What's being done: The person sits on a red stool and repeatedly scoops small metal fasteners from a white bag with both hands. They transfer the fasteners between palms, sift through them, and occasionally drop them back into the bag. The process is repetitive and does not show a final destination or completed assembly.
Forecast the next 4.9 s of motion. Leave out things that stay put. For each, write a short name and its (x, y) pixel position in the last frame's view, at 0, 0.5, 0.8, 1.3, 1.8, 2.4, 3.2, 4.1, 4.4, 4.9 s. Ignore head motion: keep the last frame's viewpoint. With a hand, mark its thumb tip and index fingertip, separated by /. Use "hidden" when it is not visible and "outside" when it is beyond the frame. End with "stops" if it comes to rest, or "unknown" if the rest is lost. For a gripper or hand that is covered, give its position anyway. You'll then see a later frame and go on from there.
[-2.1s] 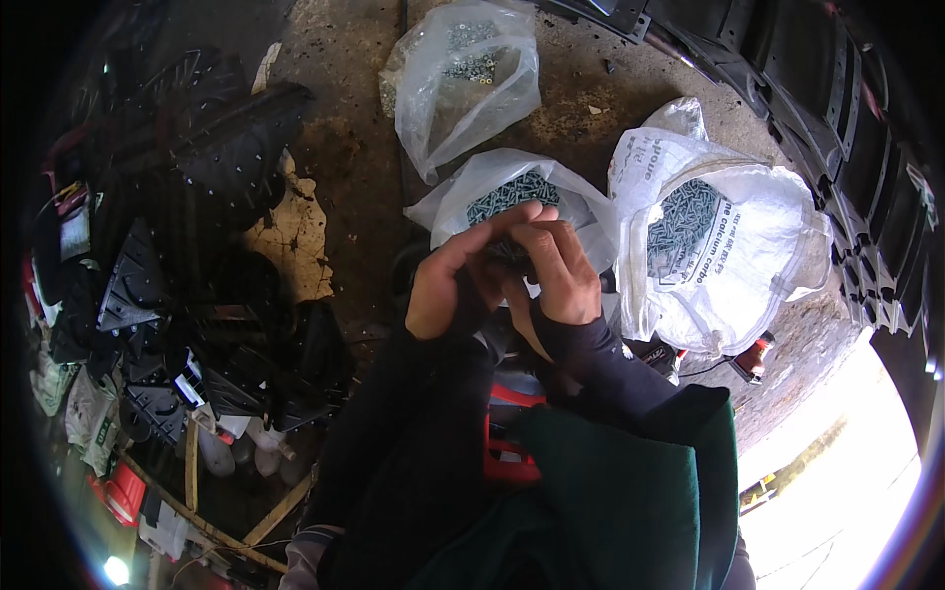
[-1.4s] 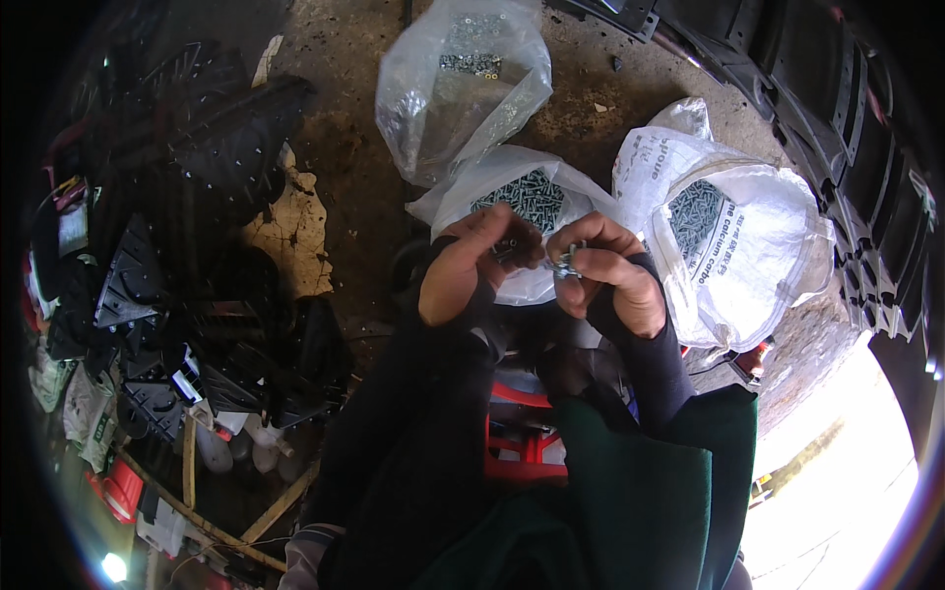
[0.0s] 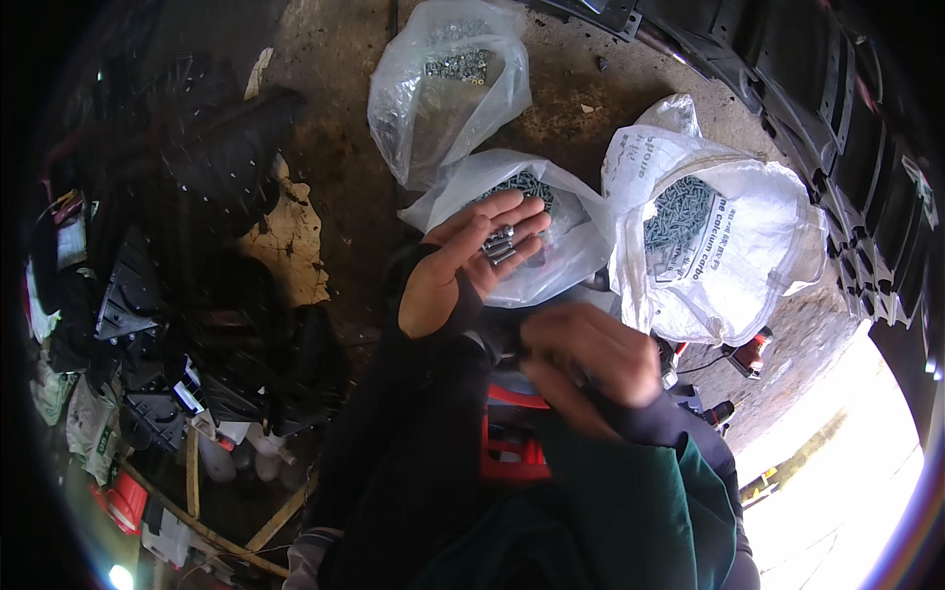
handful of silver screws: (499, 245) (504, 229) (507, 227) (503, 237) (500, 247) hidden hidden hidden hidden hidden
left hand: (478, 222)/(515, 195) (496, 251)/(517, 186) (506, 235)/(525, 199) (508, 225)/(517, 195) (455, 217)/(463, 191) (422, 55)/(437, 44) (463, 237)/(439, 203) (462, 192)/(453, 187) (490, 218)/(475, 206) (519, 260)/(511, 219)
right hand: (547, 355)/(552, 330) (569, 201)/(509, 197) (568, 185)/(486, 178) (537, 188)/(457, 199) (536, 195)/(477, 211) (738, 230)/(731, 208) (504, 212)/(494, 188) (530, 220)/(537, 160) (538, 215)/(541, 179) (550, 217)/(541, 196)

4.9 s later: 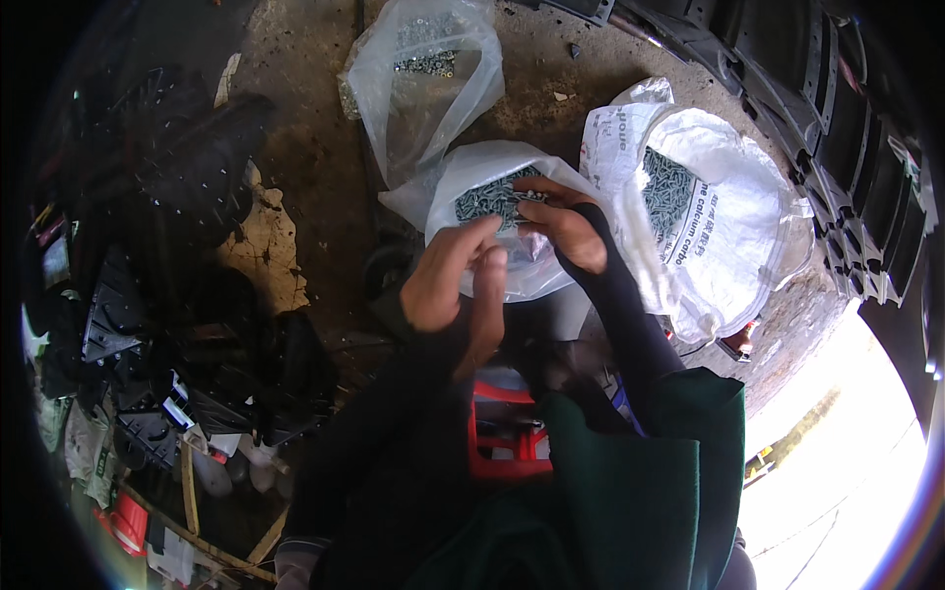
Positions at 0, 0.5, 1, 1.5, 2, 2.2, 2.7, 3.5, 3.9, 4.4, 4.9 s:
handful of silver screws: (529, 204) (517, 252) (517, 244) (495, 245) (481, 235) (471, 237) (497, 229) (518, 284) (756, 270) hidden hidden
left hand: (492, 256)/(483, 214) (481, 211)/(526, 209) (469, 211)/(508, 201) (470, 209)/(524, 200) (452, 206)/(506, 194) (422, 203)/(486, 189) (407, 209)/(489, 203) (331, 236)/(397, 226) (506, 241)/(510, 203) (513, 199)/(521, 184) (470, 229)/(498, 210)
right hand: (525, 209)/(516, 188) (567, 237)/(518, 225) (612, 217)/(533, 216) (570, 288)/(501, 259) (550, 247)/(555, 206) (540, 192)/(499, 179) (538, 174)/(490, 177) (528, 227)/(486, 280) (789, 288)/(759, 241) (530, 362)/(521, 333) (524, 191)/(484, 190)

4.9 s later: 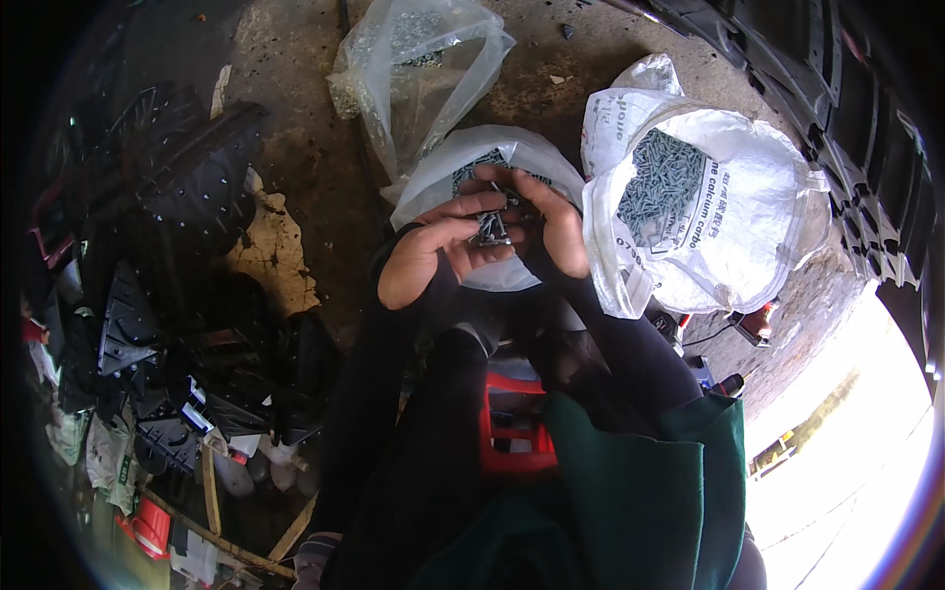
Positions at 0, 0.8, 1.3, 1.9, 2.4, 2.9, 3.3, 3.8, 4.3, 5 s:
translucent white plastic bag of screws: (490, 189) (490, 189) (490, 189) (490, 189) (490, 189) (495, 203) (494, 207) (489, 211) (492, 194) (492, 194)
handful of silver screws: (492, 224) (498, 237) (527, 242) (496, 235) (615, 267) hidden hidden hidden hidden hidden
left hand: (470, 221)/(499, 200) (438, 273)/(495, 230) (429, 213)/(480, 200) (480, 192)/(537, 186) (614, 198)/(666, 163) (461, 222)/(455, 199) (433, 216)/(403, 182) (420, 222)/(397, 187) (478, 205)/(517, 201) (472, 210)/(501, 200)
right hand: (524, 178)/(484, 180) (507, 196)/(462, 204) (544, 201)/(488, 191) (621, 256)/(518, 258) (532, 369)/(520, 351) (520, 243)/(518, 208) (491, 206)/(480, 162) (517, 214)/(507, 196) (535, 252)/(513, 229) (576, 224)/(508, 210)

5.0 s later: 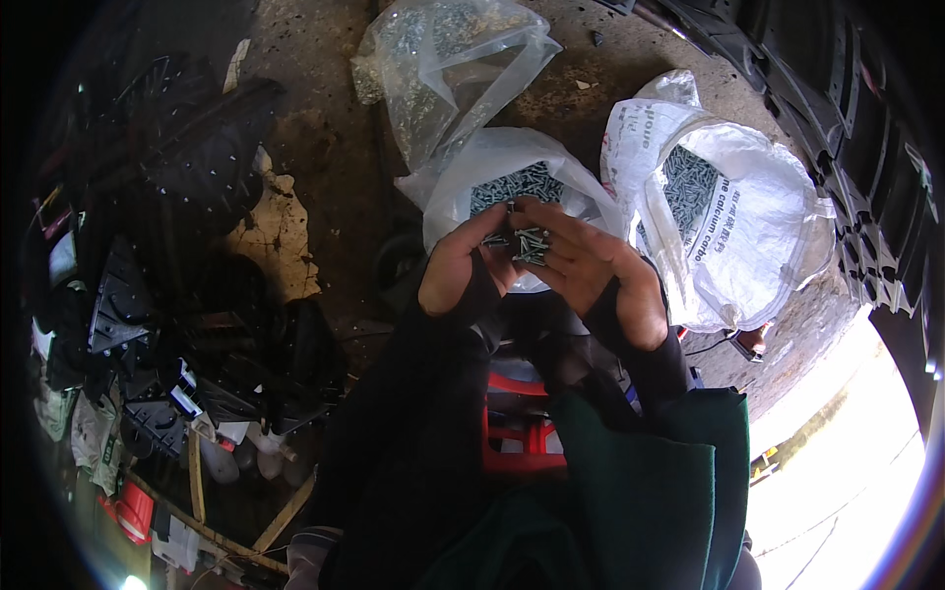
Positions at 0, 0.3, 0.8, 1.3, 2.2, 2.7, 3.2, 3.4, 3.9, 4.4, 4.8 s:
translucent white plastic bag of screws: (514, 192) (514, 192) (514, 192) (514, 192) (514, 192) (514, 192) (518, 207) (523, 207) (520, 213) (532, 211) (523, 219)
handful of silver screws: (524, 243) (515, 241) (508, 248) (501, 266) (511, 264) (547, 322) hidden hidden hidden hidden hidden
left hand: (492, 208)/(521, 200) (502, 214)/(530, 200) (494, 219)/(528, 205) (474, 238)/(523, 224) (466, 242)/(514, 237) (405, 247)/(442, 228) (460, 221)/(444, 207) (457, 218)/(453, 207) (437, 233)/(428, 212) (481, 253)/(468, 226) (473, 247)/(458, 219)
right hand: (599, 230)/(529, 211) (574, 274)/(523, 241) (569, 227)/(545, 206) (546, 183)/(492, 212) (528, 199)/(484, 228) (544, 274)/(538, 325) (736, 267)/(729, 228) (581, 332)/(580, 319) (584, 227)/(598, 204) (515, 202)/(508, 175) (523, 197)/(518, 187)

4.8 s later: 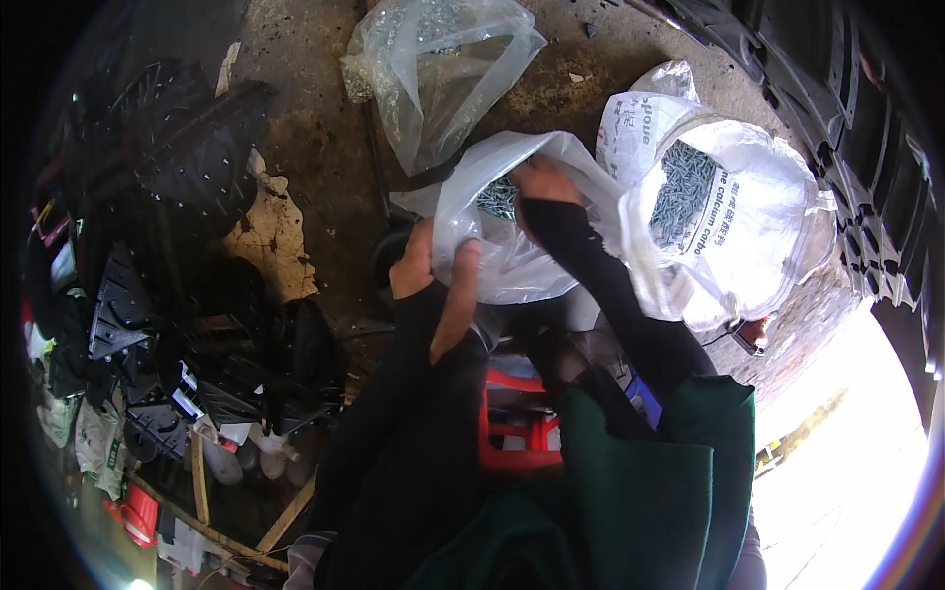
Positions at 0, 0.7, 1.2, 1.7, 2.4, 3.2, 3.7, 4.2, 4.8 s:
translucent white plastic bag of screws: (517, 215) (504, 187) (504, 187) (504, 187) (504, 187) (504, 187) (504, 187) (561, 226) (486, 226)
handful of silver screws: hidden (518, 252) (519, 239) (520, 244) (725, 287) hidden hidden hidden hidden
left hand: (467, 245)/(452, 216) (501, 202)/(558, 203) (478, 195)/(537, 177) (461, 193)/(528, 180) (698, 159)/(753, 222) (613, 164)/(660, 178) (373, 218)/(328, 189) (526, 260)/(515, 233) (402, 218)/(399, 206)
right hand: (519, 193)/(513, 182) (557, 274)/(533, 254) (684, 183)/(536, 215) (693, 198)/(559, 202) (846, 304)/(768, 239) (665, 352)/(627, 330) (733, 313)/(750, 272) (599, 233)/(600, 215) (569, 261)/(584, 231)

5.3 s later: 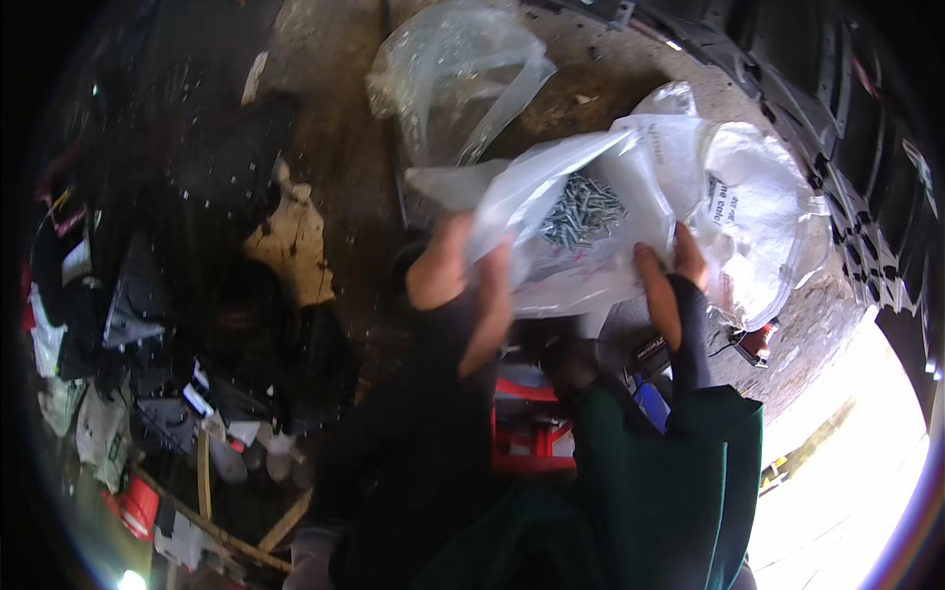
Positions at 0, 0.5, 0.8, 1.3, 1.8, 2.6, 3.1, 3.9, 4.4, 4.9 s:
translucent white plastic bag of screws: (569, 221) (535, 237) (519, 220) (523, 231) (519, 229) (515, 217) stops
handful of silver screws: hidden hidden hidden hidden hidden (558, 255) (559, 257) (534, 251) (529, 240) (740, 210)
left hand: (512, 262)/(503, 242) (434, 236)/(421, 221) (455, 243)/(435, 219) (471, 230)/(448, 203) (468, 220)/(445, 187) (506, 212)/(547, 209) (507, 213)/(544, 206) (518, 224)/(562, 216) (499, 193)/(576, 182) (735, 205)/(705, 190)
right hand: (630, 243)/(650, 220) (632, 267)/(647, 234) (549, 281)/(533, 253) (538, 214)/(524, 189) (534, 218)/(537, 206) (602, 221)/(545, 219) (632, 215)/(550, 225) (660, 272)/(609, 235) (600, 263)/(585, 224) (572, 258)/(565, 238)

